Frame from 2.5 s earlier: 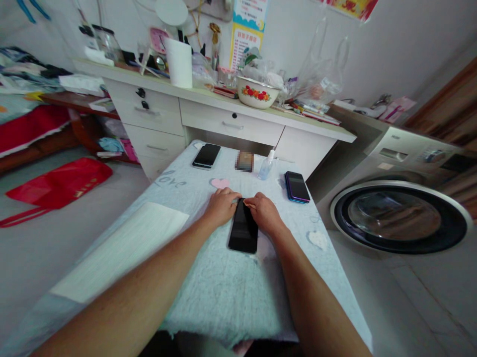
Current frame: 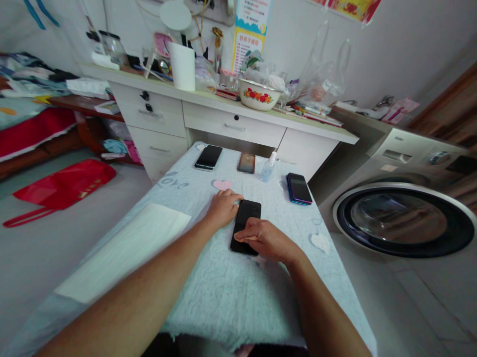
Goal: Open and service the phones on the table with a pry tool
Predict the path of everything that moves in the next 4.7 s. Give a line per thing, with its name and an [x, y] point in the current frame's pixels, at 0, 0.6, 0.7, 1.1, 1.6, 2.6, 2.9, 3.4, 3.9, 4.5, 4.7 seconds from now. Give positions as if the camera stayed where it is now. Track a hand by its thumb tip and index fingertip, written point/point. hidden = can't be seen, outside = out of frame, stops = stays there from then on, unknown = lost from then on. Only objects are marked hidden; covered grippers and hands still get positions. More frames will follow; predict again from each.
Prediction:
small thin pry tool: [246, 237] [250, 229] [250, 224] [250, 214] [244, 215] [242, 235] [240, 241] [239, 248] [245, 250] [263, 236] [263, 229]
right hand: [245, 240]/[234, 246] [249, 229]/[238, 231] [251, 225]/[240, 225] [250, 215]/[243, 212] [245, 215]/[239, 216] [243, 235]/[236, 240] [242, 241]/[234, 247] [244, 247]/[236, 259] [245, 250]/[235, 258] [260, 239]/[254, 240] [262, 231]/[256, 232]

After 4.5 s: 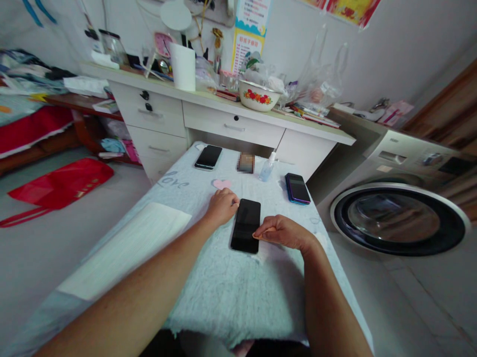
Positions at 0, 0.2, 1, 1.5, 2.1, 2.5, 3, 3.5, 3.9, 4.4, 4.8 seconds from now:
small thin pry tool: [262, 234] [263, 228] [262, 214] [262, 215] [262, 215] [262, 214] [262, 217] [263, 231] [262, 215] [263, 212] [263, 211]
left hand: [236, 204]/[237, 205] [235, 204]/[237, 205] [238, 205]/[239, 206] [237, 206]/[241, 202] [238, 207]/[240, 202] [241, 208]/[242, 203] [239, 208]/[241, 204] [238, 207]/[240, 203] [241, 208]/[243, 206] [251, 253]/[247, 234] [251, 253]/[241, 237]
right hand: [260, 238]/[254, 238] [262, 230]/[256, 231] [262, 215]/[255, 211] [261, 215]/[255, 211] [262, 215]/[255, 211] [261, 214]/[255, 212] [260, 216]/[253, 215] [258, 235]/[254, 236] [259, 215]/[254, 215] [262, 211]/[256, 210] [261, 212]/[256, 210]

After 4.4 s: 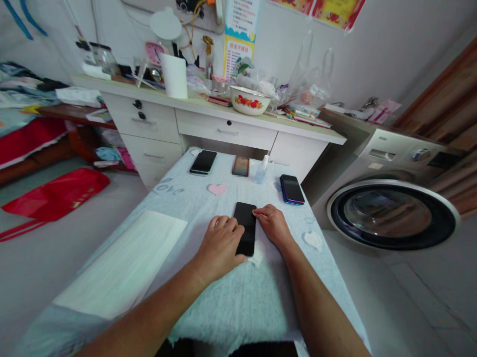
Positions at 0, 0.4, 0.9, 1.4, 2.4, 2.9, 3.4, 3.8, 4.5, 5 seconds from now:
black smartphone with silver edge: [244, 229] [244, 228] [245, 227] [245, 224] [241, 224] [241, 220] stops
left hand: [246, 256]/[243, 238] [246, 255]/[236, 241] [248, 254]/[240, 237] [251, 250]/[241, 242] [234, 240]/[236, 242] [235, 234]/[236, 234] [232, 229]/[235, 227] stops
right hand: [257, 214]/[252, 212] [256, 214]/[251, 213] [256, 214]/[252, 213] [256, 212]/[252, 211] [251, 214]/[244, 210] [253, 213]/[246, 208] [262, 208]/[255, 203] [250, 217]/[241, 210] [238, 225]/[228, 221] [260, 210]/[252, 205]

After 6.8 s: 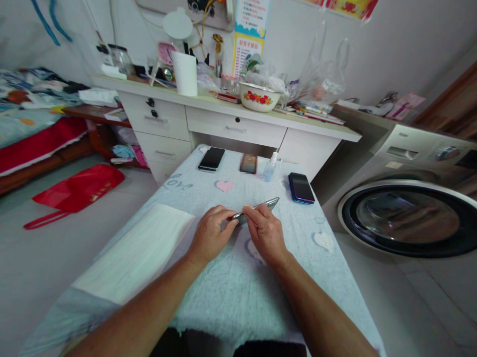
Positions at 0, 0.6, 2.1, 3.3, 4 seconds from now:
right hand: [248, 216]/[240, 213] [255, 213]/[247, 207] [261, 208]/[256, 205] [246, 219]/[238, 214] [256, 214]/[247, 210]

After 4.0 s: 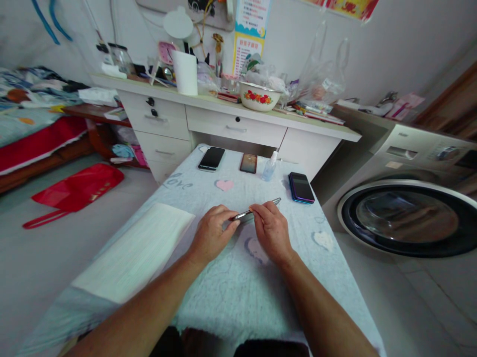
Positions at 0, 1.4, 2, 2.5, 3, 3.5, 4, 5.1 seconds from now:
right hand: [256, 213]/[248, 210] [252, 214]/[247, 209] [248, 217]/[241, 212] [249, 215]/[243, 210] [246, 218]/[239, 211] [244, 220]/[235, 212] [252, 214]/[245, 209] [258, 209]/[251, 205]

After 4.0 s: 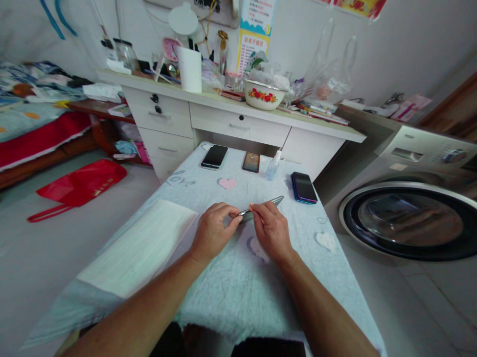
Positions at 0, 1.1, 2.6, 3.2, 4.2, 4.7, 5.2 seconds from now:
right hand: [256, 213]/[248, 208] [262, 208]/[255, 204] [254, 212]/[248, 206] [264, 206]/[259, 202] [257, 210]/[251, 206] [261, 209]/[254, 204] [262, 208]/[256, 204]

